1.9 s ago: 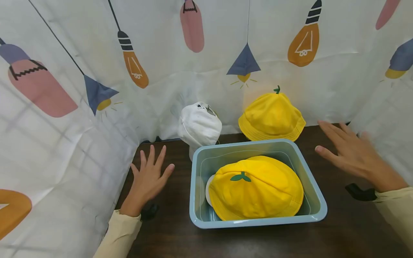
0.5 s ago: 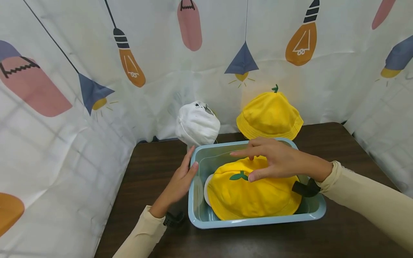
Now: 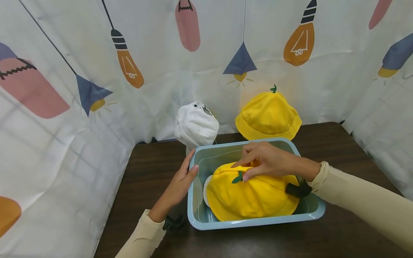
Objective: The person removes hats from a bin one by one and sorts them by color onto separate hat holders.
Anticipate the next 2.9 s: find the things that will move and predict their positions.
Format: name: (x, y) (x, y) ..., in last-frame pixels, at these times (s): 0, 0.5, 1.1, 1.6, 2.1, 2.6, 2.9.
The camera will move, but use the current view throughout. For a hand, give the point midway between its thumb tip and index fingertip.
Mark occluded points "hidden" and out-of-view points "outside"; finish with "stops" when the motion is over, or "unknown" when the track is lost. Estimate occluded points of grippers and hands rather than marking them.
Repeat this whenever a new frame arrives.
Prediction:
yellow hat with green sprout: (252, 191) (250, 189) (247, 179) (253, 164) (262, 139) (271, 111) (271, 95)
right hand: (233, 176) (237, 170) (246, 154) (258, 135) (272, 108) (283, 74) (287, 56)

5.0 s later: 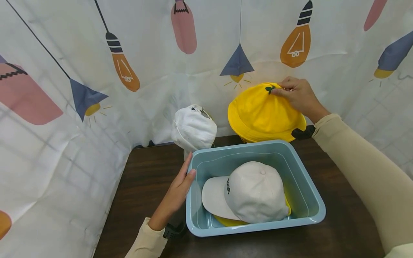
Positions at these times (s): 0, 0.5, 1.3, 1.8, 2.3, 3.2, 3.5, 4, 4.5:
right hand: (267, 88) (267, 93) (267, 93) (290, 93) (288, 103) (284, 111) (284, 114) (287, 105) (265, 124)

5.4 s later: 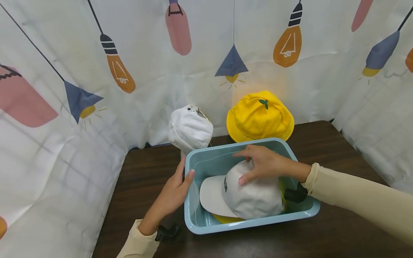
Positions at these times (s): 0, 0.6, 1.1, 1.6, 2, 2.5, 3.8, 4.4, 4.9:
white baseball cap: (246, 191) (247, 193) (246, 192) (246, 188) (248, 182) (241, 172) (227, 130) (210, 104) (200, 93)
right hand: (232, 170) (236, 181) (242, 180) (240, 172) (241, 160) (239, 148) (226, 94) (217, 67) (202, 54)

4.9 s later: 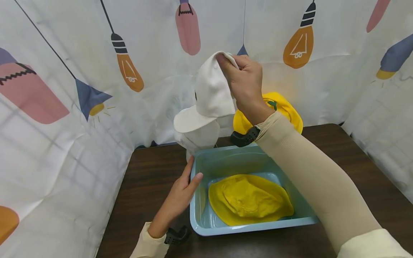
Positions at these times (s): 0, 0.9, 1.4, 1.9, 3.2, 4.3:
white baseball cap: (210, 93) (189, 104) (187, 112) (186, 116) (188, 121) (191, 121)
left hand: (190, 165) (189, 166) (190, 166) (189, 166) (167, 140) (186, 96)
right hand: (212, 54) (181, 73) (179, 87) (180, 94) (189, 96) (202, 117)

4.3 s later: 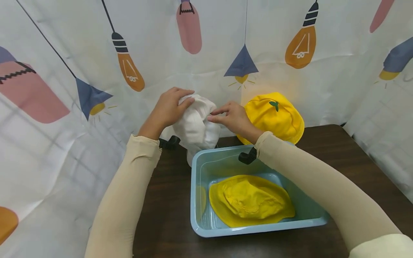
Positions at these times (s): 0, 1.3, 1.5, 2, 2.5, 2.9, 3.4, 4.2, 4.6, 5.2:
white baseball cap: (192, 121) (192, 121) (188, 122) (184, 119) (183, 119) (185, 121) (186, 121) (186, 122) (188, 121) (193, 127)
left hand: (187, 96) (175, 99) (169, 99) (163, 96) (162, 97) (163, 99) (163, 99) (162, 99) (161, 99) (165, 110)
right hand: (203, 117) (201, 103) (199, 105) (194, 115) (195, 116) (194, 112) (196, 106) (203, 129) (208, 126) (217, 123)

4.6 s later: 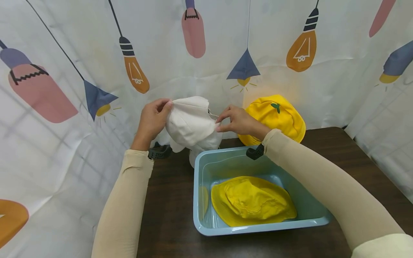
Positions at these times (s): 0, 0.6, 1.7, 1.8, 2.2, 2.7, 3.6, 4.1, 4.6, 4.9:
white baseball cap: (191, 123) (196, 128) (199, 131) stops
left hand: (165, 100) (169, 111) (174, 117) (176, 115) (177, 115) (176, 119) (177, 132) (190, 162) (193, 167) (192, 167)
right hand: (210, 128) (219, 124) (216, 126) (213, 125) (208, 129) (211, 129) (224, 145) (237, 179) (243, 190) (244, 192)

